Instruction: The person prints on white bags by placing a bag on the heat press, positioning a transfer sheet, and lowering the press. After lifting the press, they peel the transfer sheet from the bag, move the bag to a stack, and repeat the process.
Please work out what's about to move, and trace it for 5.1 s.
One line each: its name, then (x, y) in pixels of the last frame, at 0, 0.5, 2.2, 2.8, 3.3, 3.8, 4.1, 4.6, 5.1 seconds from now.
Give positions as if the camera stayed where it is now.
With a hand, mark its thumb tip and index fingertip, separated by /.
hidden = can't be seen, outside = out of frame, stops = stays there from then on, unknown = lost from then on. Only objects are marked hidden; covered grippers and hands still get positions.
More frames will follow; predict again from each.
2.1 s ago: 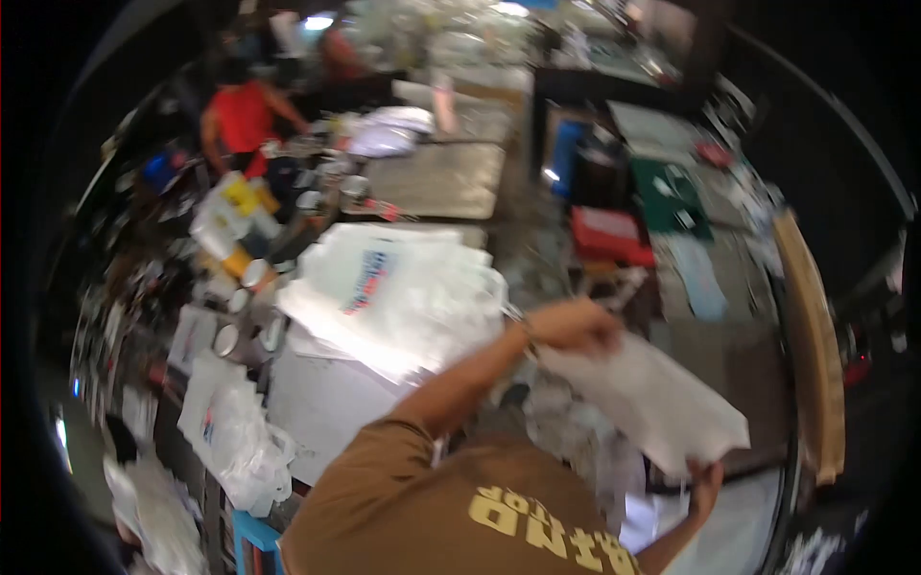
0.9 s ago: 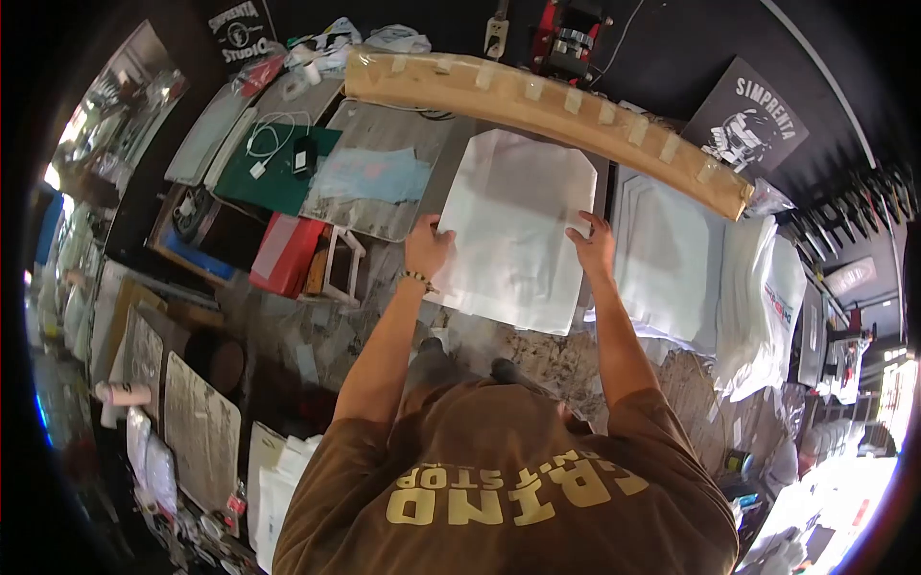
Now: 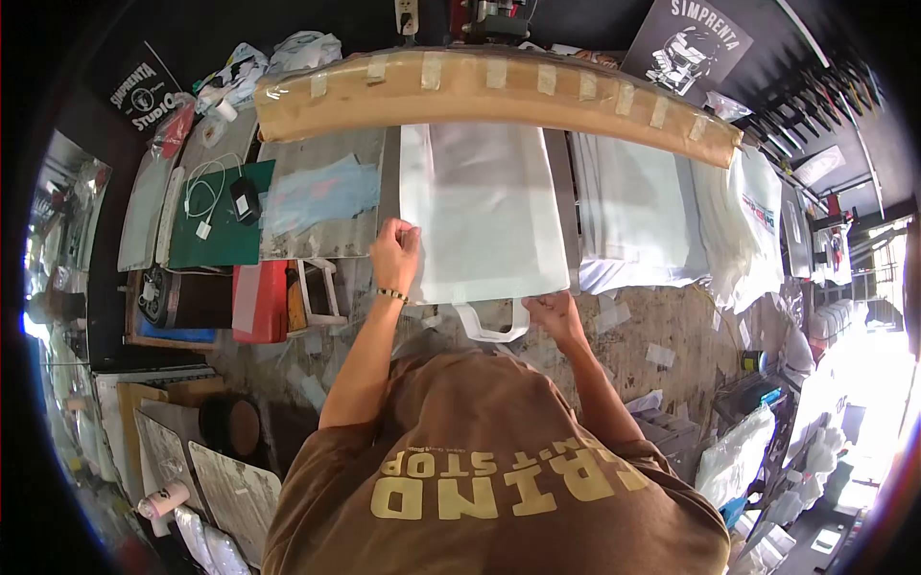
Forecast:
white tote bag: (482, 213) (476, 212) (507, 237) (507, 237) (507, 237) hidden hidden hidden hidden
red heat press lid with handle: (504, 86) (504, 86) (504, 86) (504, 86) (501, 112) (510, 181) (512, 182) (504, 194) (502, 193)
left hand: (416, 224)/(406, 225) (426, 226)/(416, 222) (507, 216)/(506, 192) (512, 301)/(550, 286) unknown
right hand: (526, 296)/(529, 292) (496, 238)/(515, 209) (549, 234)/(556, 230) (544, 230)/(556, 204) (586, 233)/(559, 241) (590, 241)/(557, 251) (585, 244)/(557, 245) (583, 240)/(553, 244) (607, 236)/(626, 222)

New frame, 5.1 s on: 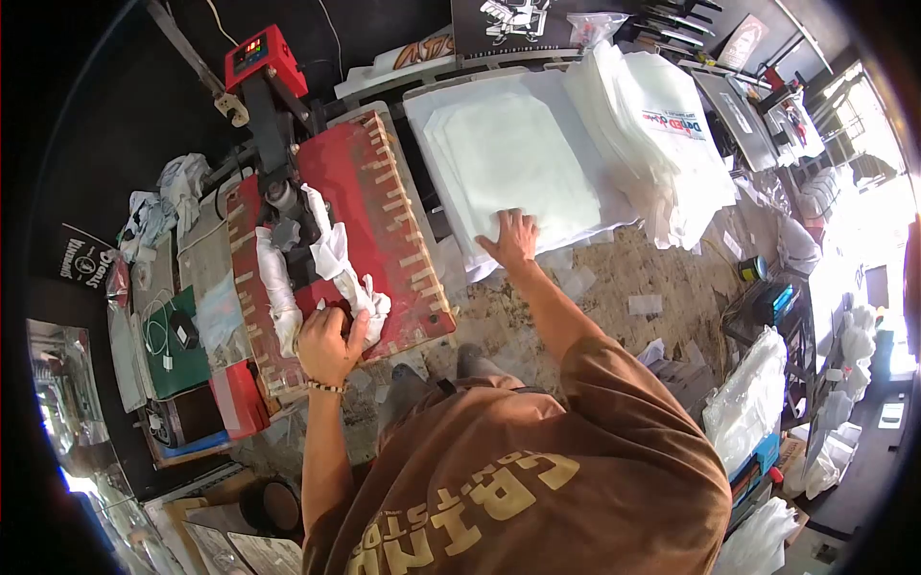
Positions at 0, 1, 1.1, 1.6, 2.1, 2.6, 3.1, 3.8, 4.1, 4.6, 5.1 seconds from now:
red heat press lid with handle: (338, 252) (321, 258) (319, 263) (320, 254) (320, 244) (321, 245) (321, 243) (321, 237) (328, 238) (322, 251) (262, 203)
left hand: (365, 310)/(339, 328) (361, 313)/(339, 326) (359, 314)/(338, 325) (275, 253)/(253, 240) (285, 235)/(275, 237) (284, 232)/(274, 236) (287, 232)/(279, 231) (287, 233)/(287, 224) (283, 229)/(284, 227) (223, 251)/(243, 256) (331, 430)/(337, 426)
right hand: (484, 233)/(501, 209) (465, 216)/(482, 197) (442, 222)/(452, 204) (315, 365)/(315, 338) (312, 371)/(321, 342) (317, 370)/(318, 336) (311, 372)/(323, 335) (310, 373)/(325, 335) (301, 381)/(329, 349) (287, 398)/(292, 359) (442, 297)/(441, 275)

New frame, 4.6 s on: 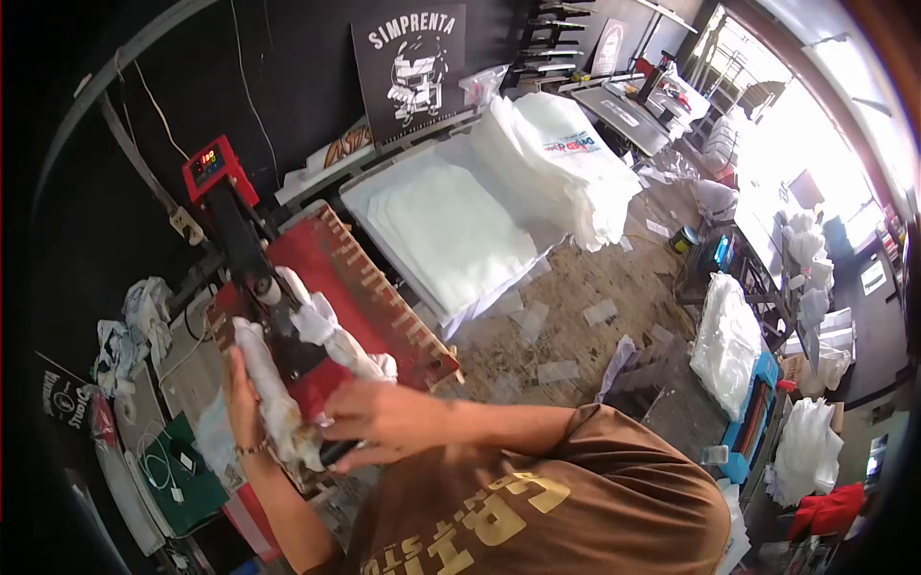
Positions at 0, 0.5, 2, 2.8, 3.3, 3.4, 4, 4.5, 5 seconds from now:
red heat press lid with handle: (328, 331) (244, 293) stops
left hand: (238, 346)/(255, 350) (379, 499)/(383, 494) (348, 369)/(309, 352) (331, 358)/(322, 350) (321, 348)/(316, 341) (320, 348)/(313, 340) (299, 351)/(282, 341) (304, 376)/(271, 361) (273, 363)/(264, 355)
right hand: (349, 454)/(343, 418) (435, 349)/(426, 333) (388, 348)/(379, 316) (340, 354)/(335, 339) (330, 347)/(328, 331) (329, 348)/(326, 331) (339, 340)/(329, 317) (374, 339)/(372, 303) (384, 341)/(391, 294)

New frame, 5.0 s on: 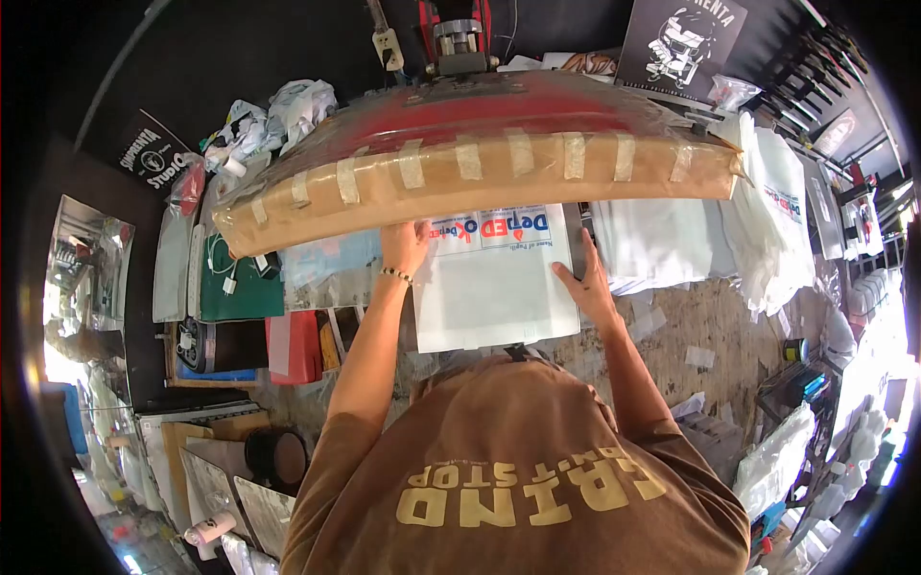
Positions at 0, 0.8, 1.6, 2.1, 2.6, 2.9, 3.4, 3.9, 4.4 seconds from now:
white tote bag: (494, 273) (494, 273) (494, 273) (494, 273) (494, 273) (494, 273) (496, 264) (317, 499) outside
clear logo transfer sheet: (485, 229) (485, 229) (494, 228) (501, 228) (504, 235) (371, 350) hidden hidden hidden
left hand: (426, 219)/(420, 207) (446, 232)/(435, 210) (534, 197)/(535, 188) (533, 209)/(533, 205) (481, 268)/(487, 264) (386, 414)/(382, 404) (428, 225)/(407, 226) (357, 558)/(353, 568) outside
right hand: (555, 265)/(587, 226) (556, 264)/(588, 226) (558, 265)/(589, 231) (556, 265)/(591, 227) (557, 265)/(589, 227) (556, 265)/(587, 226) (549, 253)/(566, 228) (596, 207)/(616, 187) (599, 196)/(613, 179)

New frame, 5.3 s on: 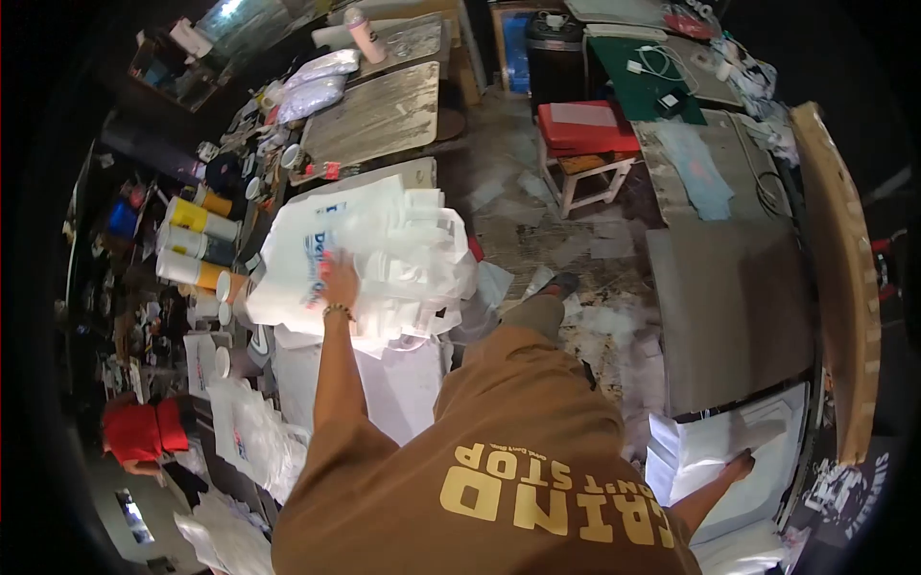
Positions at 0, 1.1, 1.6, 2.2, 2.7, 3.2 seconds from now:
white tote bag: (734, 460) (736, 324) (752, 292) (730, 310) (711, 317) (700, 317)
clear logo transfer sheet: hidden hidden hidden hidden (705, 151) (701, 169)
left hand: (345, 262)/(324, 250) (739, 263)/(739, 258) (754, 253)/(754, 251) (750, 263)/(747, 249) (752, 226)/(751, 214) (691, 175)/(713, 171)
right hand: (749, 444)/(744, 450) (689, 414)/(693, 425) (674, 368)/(706, 365) (674, 377)/(667, 378) (671, 377)/(668, 391) (695, 311)/(731, 331)

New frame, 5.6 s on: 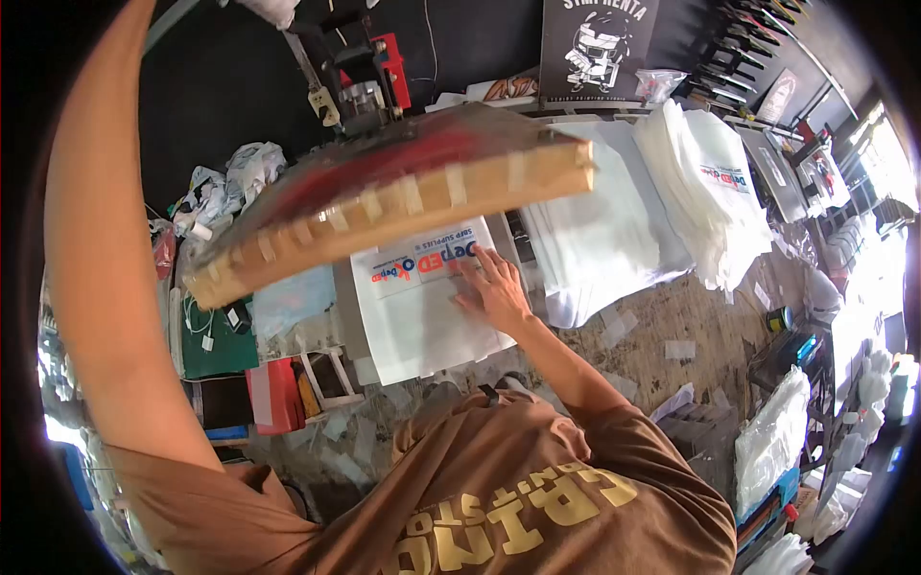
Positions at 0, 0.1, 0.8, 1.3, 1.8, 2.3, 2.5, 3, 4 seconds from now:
red heat press lid with handle: hidden (398, 212) (453, 209) (493, 209) (487, 197) (482, 203) (483, 205) (495, 209) (495, 199)
stack of blank white bags: (597, 230) (597, 230) (597, 230) (597, 230) (597, 230) (597, 230) (590, 195) (622, 175) (599, 177)

